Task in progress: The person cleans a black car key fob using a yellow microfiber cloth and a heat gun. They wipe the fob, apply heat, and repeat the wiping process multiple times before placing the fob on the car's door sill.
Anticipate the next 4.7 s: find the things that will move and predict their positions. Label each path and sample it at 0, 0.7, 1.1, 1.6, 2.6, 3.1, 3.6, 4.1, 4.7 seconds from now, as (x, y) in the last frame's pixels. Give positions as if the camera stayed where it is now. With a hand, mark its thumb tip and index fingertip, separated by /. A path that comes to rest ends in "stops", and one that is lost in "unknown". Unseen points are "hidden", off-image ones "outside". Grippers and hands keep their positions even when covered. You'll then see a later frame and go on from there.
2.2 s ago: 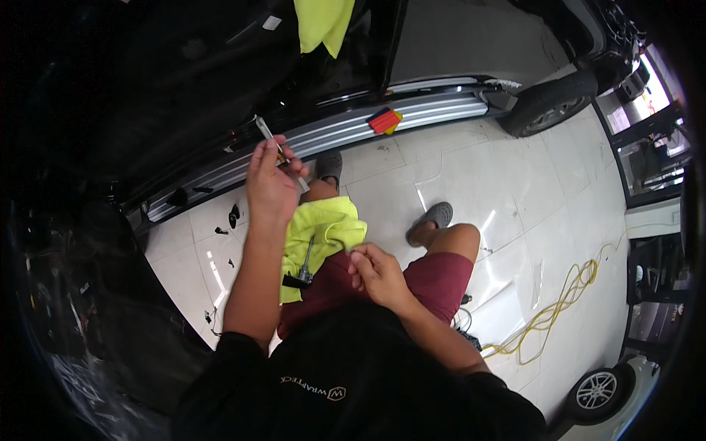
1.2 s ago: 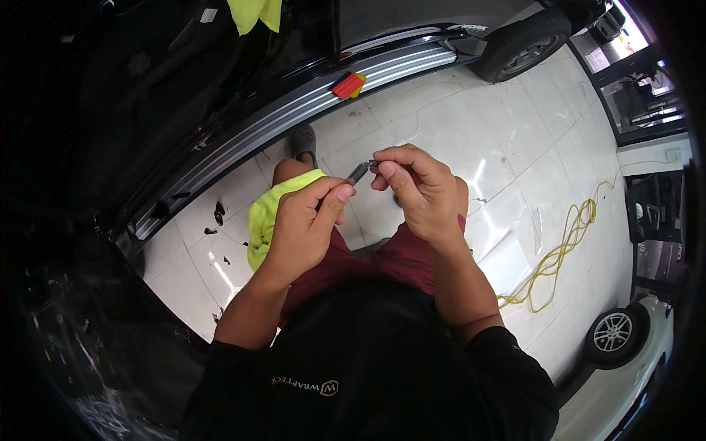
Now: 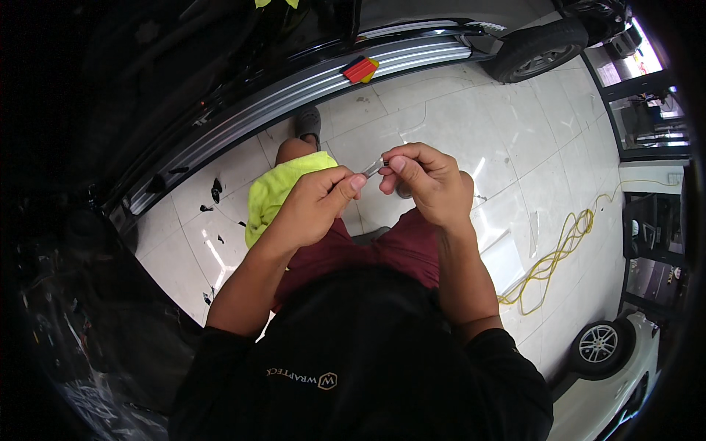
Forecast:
silver snap-off utility knife: (359, 179) (326, 161) (318, 148) (321, 155) (387, 184) (389, 183) (400, 169) (363, 197) (377, 139)
small knife end cap: (384, 162) (371, 164) (360, 168) (357, 180) hidden hidden hidden hidden hidden
glossy black fob-shaped lock piece: (283, 246) (283, 246) (283, 246) (283, 246) (283, 246) (283, 246) (284, 245) (285, 244) (322, 125)
left hand: (361, 179)/(356, 200) (320, 142)/(327, 144) (299, 131)/(302, 131) (303, 141)/(309, 139) outside outside/(487, 438) (349, 285)/(378, 229) (285, 260)/(285, 233) (320, 128)/(321, 97)
right hand: (395, 159)/(384, 158) (377, 163)/(370, 161) (365, 174)/(354, 158) (360, 184)/(356, 174) (390, 178)/(379, 182) (389, 177)/(377, 183) (401, 176)/(387, 182) (362, 187)/(353, 197) (375, 131)/(359, 122)

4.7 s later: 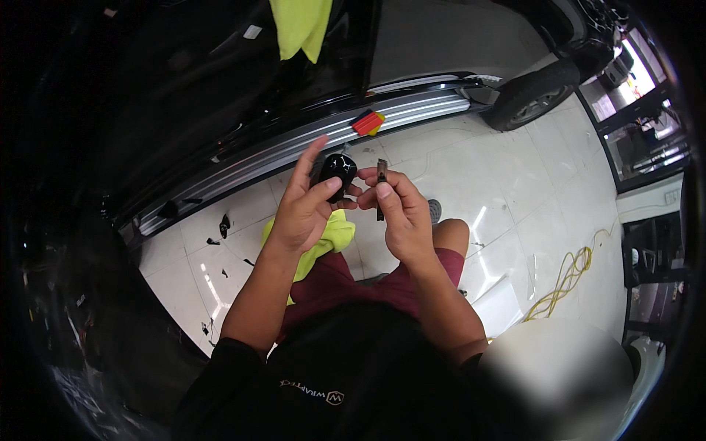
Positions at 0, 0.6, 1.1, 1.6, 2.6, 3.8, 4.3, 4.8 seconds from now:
silver snap-off utility knife: (382, 190) (416, 178) (435, 181) (452, 179) (561, 306) (575, 329) (570, 323) (548, 305)
glossy black fob-shaped lock piece: (336, 176) (346, 188) (366, 193) (377, 193) (556, 246) (531, 307) (522, 304) (502, 272)
left hand: (334, 178)/(336, 151) (312, 155)/(365, 146) (335, 153)/(391, 153) (354, 157)/(400, 159) (569, 195)/(584, 217) (541, 274)/(546, 301) (531, 272)/(538, 299) (502, 237)/(515, 258)
right hand: (380, 184)/(367, 175) (419, 194)/(404, 164) (461, 208)/(435, 169) (464, 210)/(437, 171) (547, 318)/(566, 304) (568, 332)/(573, 325) (561, 329)/(565, 321) (543, 318)/(550, 301)

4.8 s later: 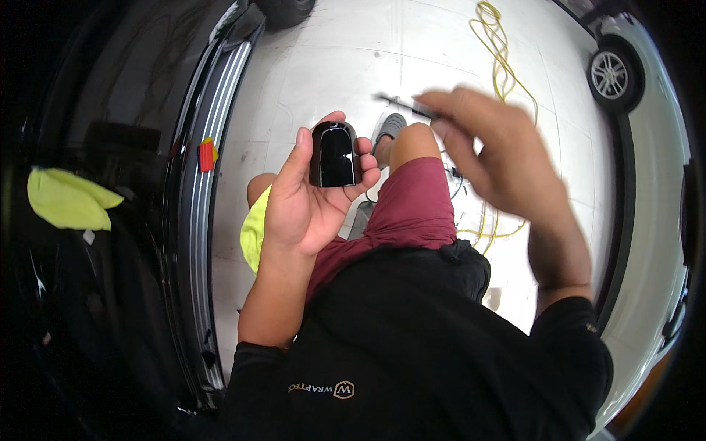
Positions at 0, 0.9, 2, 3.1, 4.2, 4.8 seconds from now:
silver snap-off utility knife: (428, 112) (362, 147) (349, 152) (360, 147) (345, 170) (333, 175)
glossy black fob-shaped lock piece: (334, 154) (305, 186) (308, 191) hidden (297, 188) (287, 189)
left hand: (294, 131)/(344, 117) (275, 158)/(320, 155) (278, 162)/(325, 162) unknown
right hand: (444, 130)/(422, 106) (360, 171)/(342, 146) (359, 186)/(342, 155) (362, 174)/(349, 149) (362, 179)/(337, 164) (357, 184)/(335, 166)

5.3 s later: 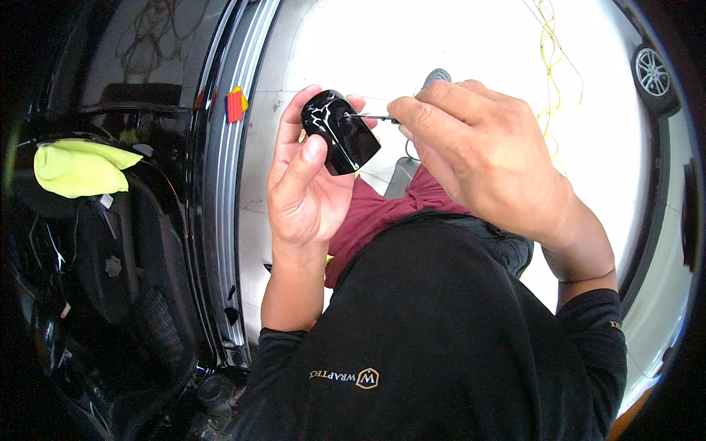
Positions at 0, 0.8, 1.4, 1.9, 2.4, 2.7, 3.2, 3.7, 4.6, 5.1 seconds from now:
silver snap-off utility knife: (403, 119) (395, 132) (381, 153) (375, 169) (381, 181) (394, 196) (407, 209) (419, 203) (403, 142) (402, 140)
glossy black fob-shaped lock piece: (340, 132) (325, 133) (312, 136) (308, 138) (307, 135) (306, 134) (309, 132) (307, 132) (335, 136) (341, 138)
left hand: (307, 143)/(316, 87) (319, 161)/(291, 92) (319, 173)/(275, 102) (324, 172)/(260, 110) (327, 171)/(266, 114) (334, 167)/(257, 120) (340, 162)/(262, 117) (337, 158)/(267, 121) (324, 157)/(312, 92) (331, 159)/(316, 92)
right hand: (426, 139)/(405, 110) (413, 148)/(391, 123) (390, 166)/(382, 150) (381, 169)/(384, 163) (376, 168)/(375, 165) (375, 169)/(372, 174) (375, 168)/(374, 179) (376, 161)/(369, 177) (412, 161)/(413, 141) (423, 159)/(403, 132)

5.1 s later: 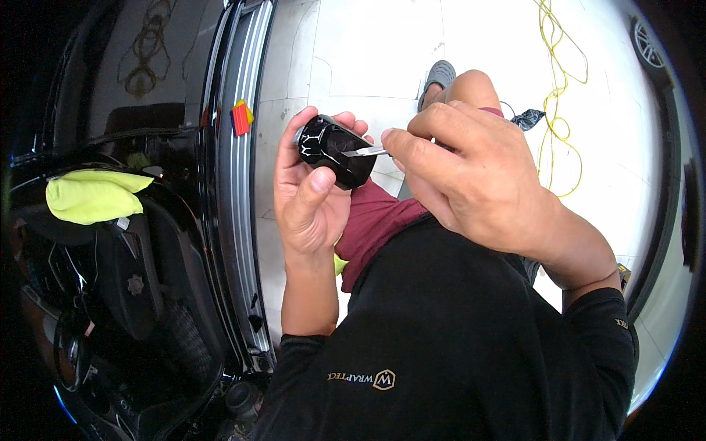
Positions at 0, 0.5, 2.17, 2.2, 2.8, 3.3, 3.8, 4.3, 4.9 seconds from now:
silver snap-off utility knife: (397, 148) (395, 154) (411, 136) (409, 136) (402, 133) (388, 158) (388, 162) (390, 158) (417, 159)
glossy black fob-shaped lock piece: (336, 151) (339, 154) (345, 146) (346, 145) (357, 141) (334, 142) (333, 146) (336, 144) (335, 151)
left hand: (327, 175)/(308, 107) (339, 179)/(308, 112) (346, 165)/(317, 107) (349, 165)/(319, 107) (370, 163)/(335, 108) (331, 162)/(307, 106) (335, 168)/(305, 110) (333, 166)/(307, 105) (322, 172)/(311, 108)
right hand: (421, 164)/(396, 140) (422, 168)/(398, 145) (385, 150)/(384, 123) (381, 150)/(380, 122) (382, 140)/(384, 121) (396, 169)/(363, 132) (400, 171)/(357, 131) (394, 157)/(349, 127) (392, 172)/(365, 133)

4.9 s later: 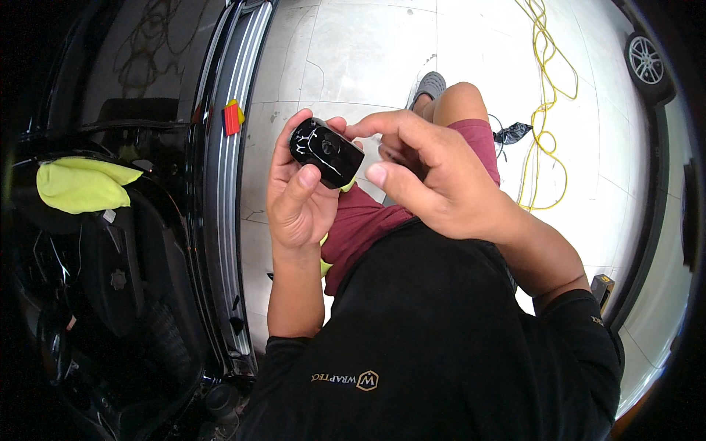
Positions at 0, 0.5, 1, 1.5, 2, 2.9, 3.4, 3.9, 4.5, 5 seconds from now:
silver snap-off utility knife: (406, 161) (387, 144) (381, 158) (442, 100) (421, 128) (230, 151) (225, 152) stops
glossy black fob-shaped lock piece: (327, 152) (339, 148) (322, 132) (321, 146) (247, 162) (218, 178) (316, 95) (319, 86) (227, 152) (244, 124)
yellow microfiber cloth: (320, 220) (320, 220) (320, 220) (320, 220) (320, 220) (320, 220) (320, 220) (320, 220) (303, 206) (375, 201)
left hand: (313, 172)/(305, 110) (345, 169)/(317, 111) (319, 144)/(304, 100) (284, 157)/(317, 99) (223, 174)/(244, 126) (203, 185)/(220, 164) (272, 90)/(325, 82) (346, 94)/(332, 69) (258, 176)/(242, 125) (268, 146)/(242, 89)
right hand: (381, 174)/(357, 136) (363, 150)/(361, 129) (355, 161)/(354, 146) (420, 99)/(414, 98) (400, 123)/(405, 133) (238, 150)/(236, 149) (325, 105)/(309, 84) (340, 89)/(329, 69) (338, 145)/(337, 152) (423, 173)/(445, 174)

